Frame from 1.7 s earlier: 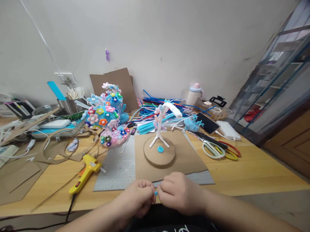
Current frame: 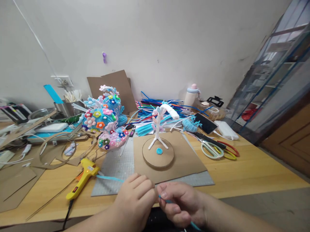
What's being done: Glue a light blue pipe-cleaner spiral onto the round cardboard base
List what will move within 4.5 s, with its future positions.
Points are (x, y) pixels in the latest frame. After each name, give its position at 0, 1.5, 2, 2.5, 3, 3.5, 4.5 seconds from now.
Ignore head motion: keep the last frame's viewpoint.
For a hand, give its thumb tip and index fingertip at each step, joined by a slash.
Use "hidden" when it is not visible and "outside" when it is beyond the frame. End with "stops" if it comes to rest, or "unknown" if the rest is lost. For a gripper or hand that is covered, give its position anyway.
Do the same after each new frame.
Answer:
long light blue pipe cleaner: (160, 197) (162, 190) (204, 188) (204, 184) (196, 165) (194, 163) (192, 164)
left hand: (153, 196)/(155, 204) (162, 187)/(157, 197) (137, 175)/(137, 181) (164, 163)/(163, 169) (149, 154)/(153, 149) (149, 154)/(157, 149) (147, 157)/(146, 146)
right hand: (163, 198)/(163, 199) (170, 196)/(174, 202) (227, 193)/(236, 196) (171, 165)/(168, 164) (162, 141)/(159, 144) (164, 140)/(160, 143) (169, 141)/(171, 142)

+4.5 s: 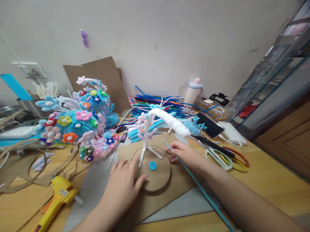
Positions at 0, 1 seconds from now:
round cardboard base with white pipe-cleaner tree: (152, 168) (159, 162)
left hand: (142, 173)/(140, 157) (141, 175)/(142, 151)
right hand: (169, 151)/(171, 152) (181, 155)/(180, 153)

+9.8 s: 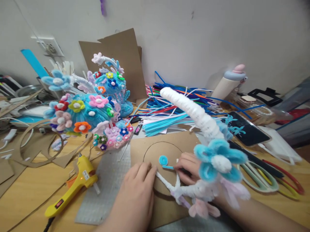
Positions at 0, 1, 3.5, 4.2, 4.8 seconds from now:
right hand: (178, 169)/(176, 171) (176, 169)/(177, 174) (170, 165)/(168, 163) stops

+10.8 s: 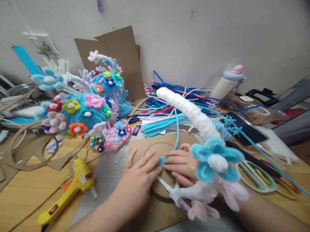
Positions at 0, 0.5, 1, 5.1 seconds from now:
yellow hot glue gun: (74, 187) (74, 187) (74, 187) (110, 189)
left hand: (153, 175)/(165, 172) (150, 178)/(166, 172) (149, 179)/(165, 172) (114, 210)/(115, 201)

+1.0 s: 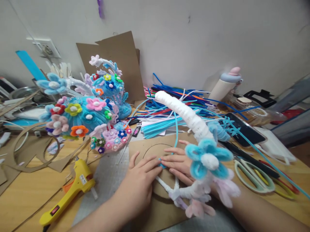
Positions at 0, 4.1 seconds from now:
yellow hot glue gun: (75, 188) (111, 189)
left hand: (149, 179)/(164, 173) (115, 210)/(115, 202)
right hand: (172, 169)/(165, 168) (138, 230)/(140, 189)

